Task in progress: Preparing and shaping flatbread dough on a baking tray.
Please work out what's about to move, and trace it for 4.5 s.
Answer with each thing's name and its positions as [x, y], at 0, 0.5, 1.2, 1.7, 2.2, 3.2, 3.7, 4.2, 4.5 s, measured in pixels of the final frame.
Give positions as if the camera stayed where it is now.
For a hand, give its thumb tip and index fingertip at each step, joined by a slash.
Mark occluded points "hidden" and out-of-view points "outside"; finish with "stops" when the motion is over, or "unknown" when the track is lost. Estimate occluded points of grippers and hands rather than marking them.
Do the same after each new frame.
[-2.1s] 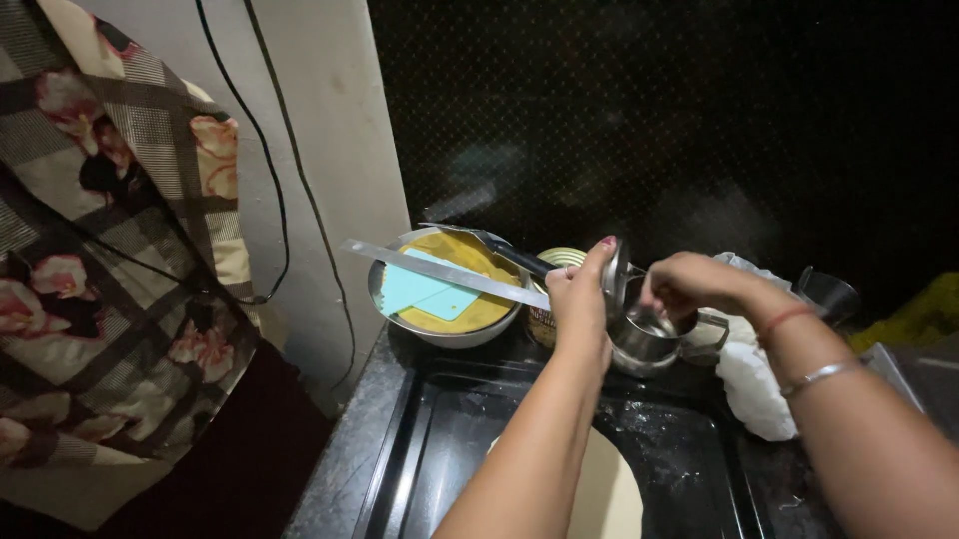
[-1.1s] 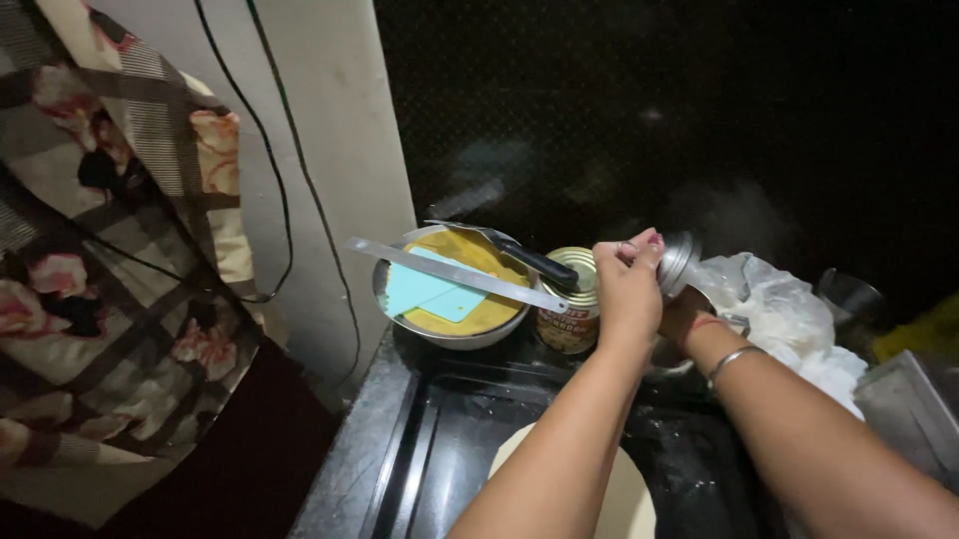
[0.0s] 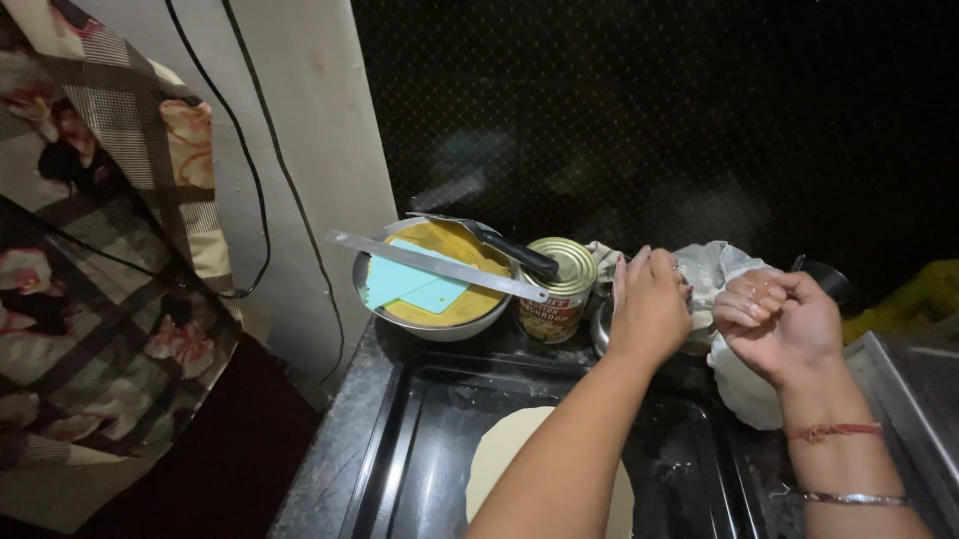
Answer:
left hand: [689, 288]/[672, 266] [691, 295]/[671, 263] [489, 383]/[485, 369] [459, 412]/[458, 391] [453, 413]/[453, 393] stops
right hand: [775, 274]/[787, 298] [751, 308]/[765, 331] [529, 506]/[538, 443] [507, 524]/[525, 437] [540, 504]/[554, 466] [458, 527]/[471, 440] [535, 477]/[521, 497] [502, 454]/[526, 402] outside/[471, 513]

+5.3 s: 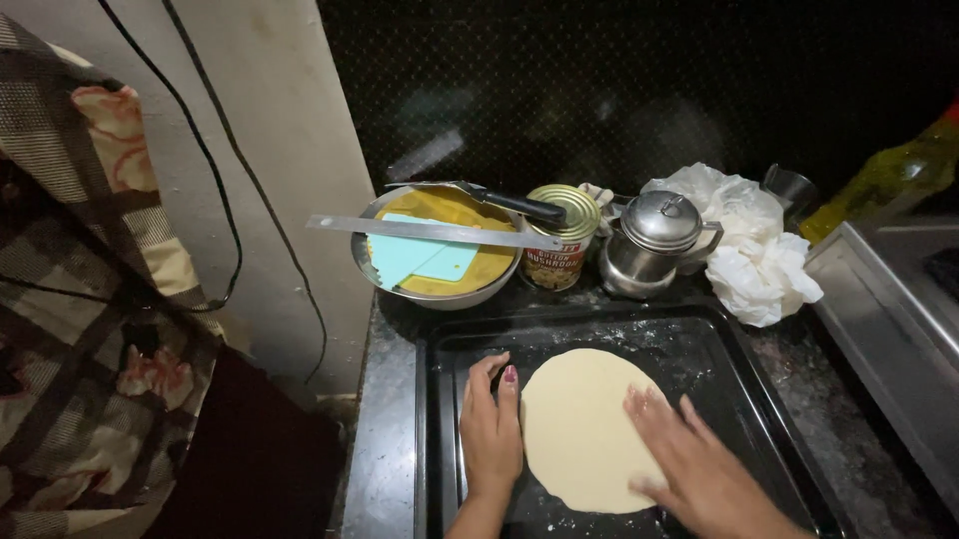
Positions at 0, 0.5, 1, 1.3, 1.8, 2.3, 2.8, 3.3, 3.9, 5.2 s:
round steel lid: [661, 219] [661, 219] [661, 219] [661, 219] [661, 219] [661, 219] [676, 220] [657, 210] [644, 220] [619, 245]
steel pot with handle: [641, 260] [641, 260] [641, 260] [641, 260] [641, 260] [641, 260] [674, 255] [667, 253] [672, 258] [670, 246]
left hand: [508, 373]/[502, 361] [510, 372]/[503, 358] [510, 373]/[503, 360] [512, 374]/[503, 362] [511, 373]/[504, 361] [605, 319]/[601, 307] [689, 218]/[667, 194] [633, 170]/[631, 188] [616, 178]/[638, 186] [610, 193]/[618, 198]
right hand: [632, 475]/[631, 396] [547, 477]/[537, 399] [623, 411]/[609, 434] [635, 365]/[629, 386] [575, 529]/[551, 449] [734, 259]/[743, 228] [713, 235]/[707, 242] [718, 258]/[714, 266] [723, 268]/[719, 274] [718, 258]/[710, 267]

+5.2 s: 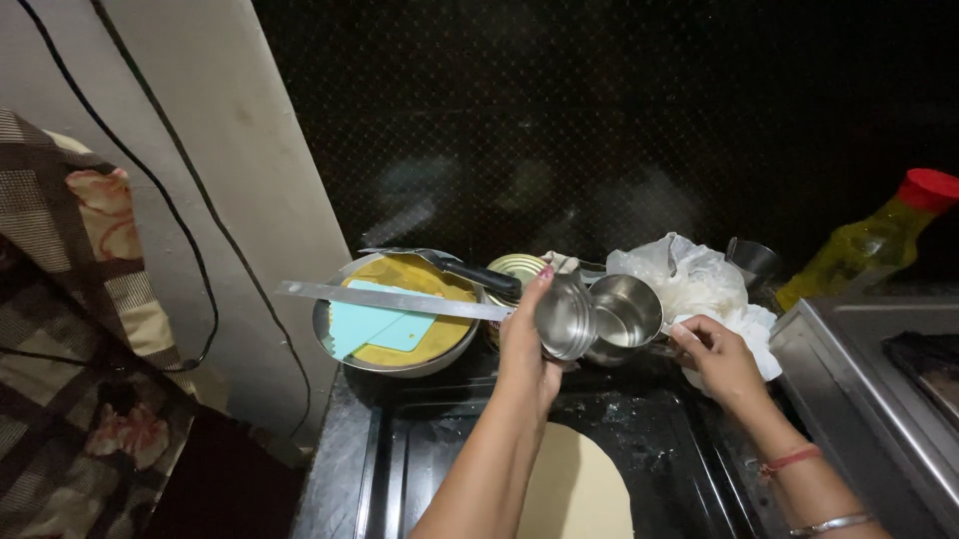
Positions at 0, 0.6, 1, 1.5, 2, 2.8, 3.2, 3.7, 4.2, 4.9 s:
round steel lid: [565, 319] [576, 324] [609, 323] [602, 308] [618, 299] [598, 271] [595, 273] [615, 295] [619, 298] [607, 300]
steel pot with handle: [622, 319] [631, 335] [634, 348] [603, 338] stops
left hand: [543, 273]/[559, 275] [569, 317]/[573, 314] [595, 315]/[605, 308] [587, 299]/[594, 296] [602, 294]/[610, 286] [579, 267]/[581, 263] [564, 274]/[550, 254] [644, 329]/[655, 286] [614, 354]/[652, 305] [432, 469]/[434, 422]
right hand: [677, 329]/[671, 338] [676, 347]/[673, 351] [676, 345]/[676, 348] [658, 331]/[653, 313] [607, 315]/[602, 298] [597, 304]/[597, 303] [630, 285]/[640, 309] [663, 332]/[675, 360] [562, 485]/[582, 507] outside/[503, 507]

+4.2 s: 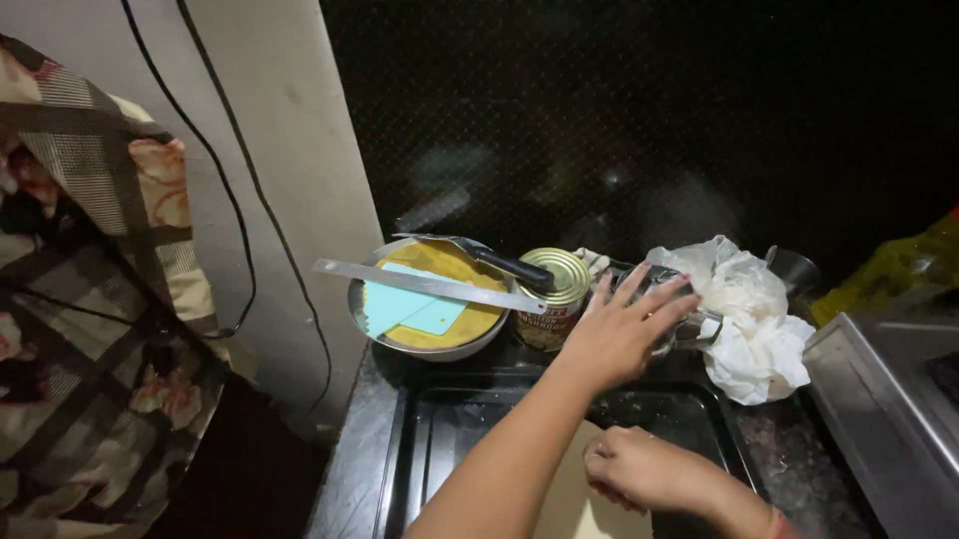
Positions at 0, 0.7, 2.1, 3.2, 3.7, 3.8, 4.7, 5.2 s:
left hand: [651, 343]/[695, 297] [465, 442]/[468, 398] [465, 432]/[458, 390] [465, 427]/[459, 387] stops
right hand: [592, 466]/[611, 489] [541, 538]/[528, 485] [530, 515]/[527, 437] outside/[512, 528] [528, 518]/[512, 440] [550, 494]/[544, 420] [625, 444]/[628, 480] outside/[577, 503]

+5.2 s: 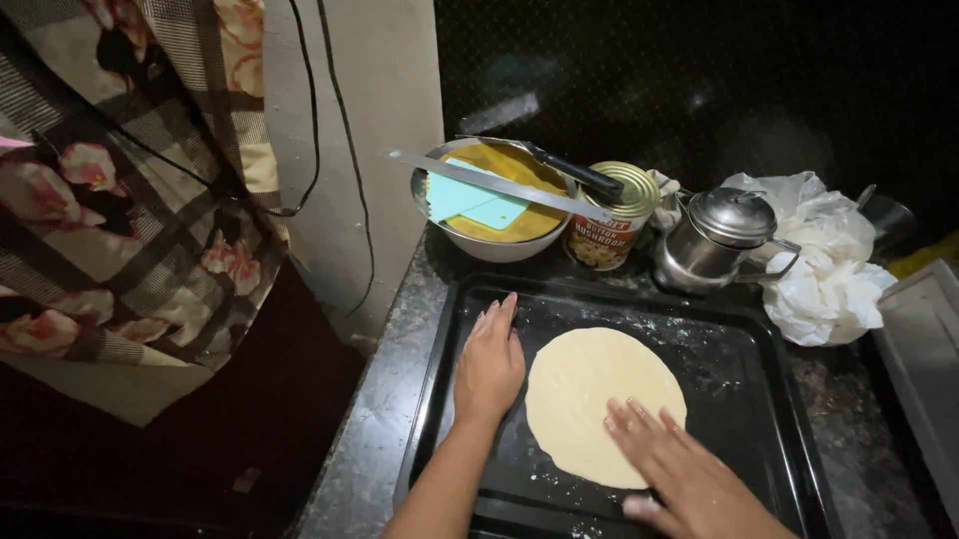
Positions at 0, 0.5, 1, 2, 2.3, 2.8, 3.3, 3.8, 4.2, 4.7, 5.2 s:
right hand: [621, 502]/[614, 418] [561, 409]/[561, 336] [621, 518]/[570, 472] [591, 517]/[555, 438] [592, 405]/[595, 340] [650, 519]/[661, 439] [662, 373]/[651, 405] [639, 528]/[641, 444] [666, 528]/[635, 462] [622, 521]/[580, 456] [569, 522]/[546, 430]

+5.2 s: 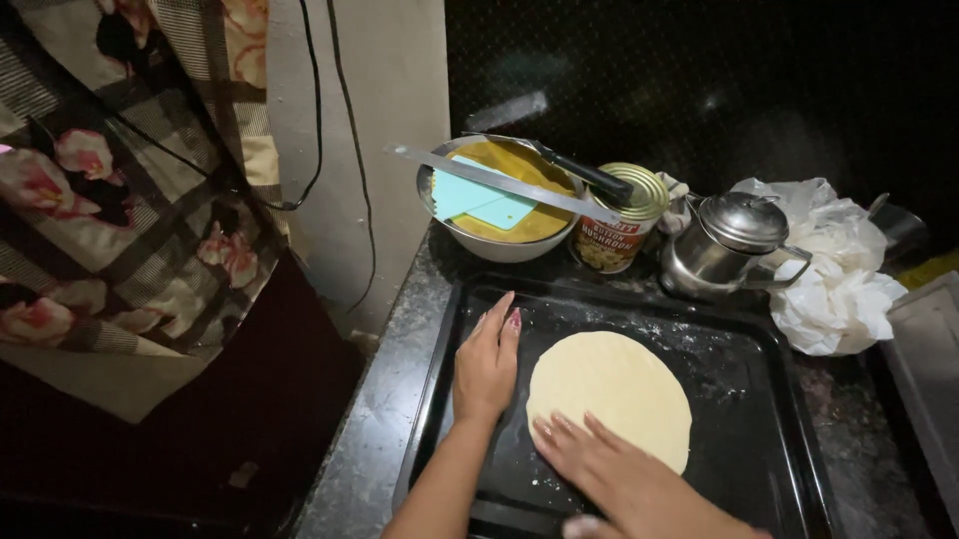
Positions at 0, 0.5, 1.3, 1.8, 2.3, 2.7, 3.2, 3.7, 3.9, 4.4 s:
round flatbread dough: [608, 410] [608, 410] [608, 410] [608, 410] [608, 410] [608, 410] [607, 409] [605, 412] [610, 409] [550, 437]
left hand: [512, 318]/[509, 295] [511, 315]/[507, 293] [512, 316]/[508, 293] [518, 325]/[514, 297] [519, 325]/[517, 298] [519, 326]/[517, 299] [519, 324]/[517, 300] [499, 360]/[505, 333] [531, 386]/[532, 350] [513, 414]/[544, 380]
right hand: [562, 531]/[541, 436] [528, 403]/[540, 444] [654, 523]/[610, 477] [567, 407]/[564, 338] [672, 505]/[673, 438] [643, 417]/[628, 457] [669, 364]/[673, 351] [640, 377]/[646, 366] [639, 370]/[641, 353] [569, 424]/[561, 388]

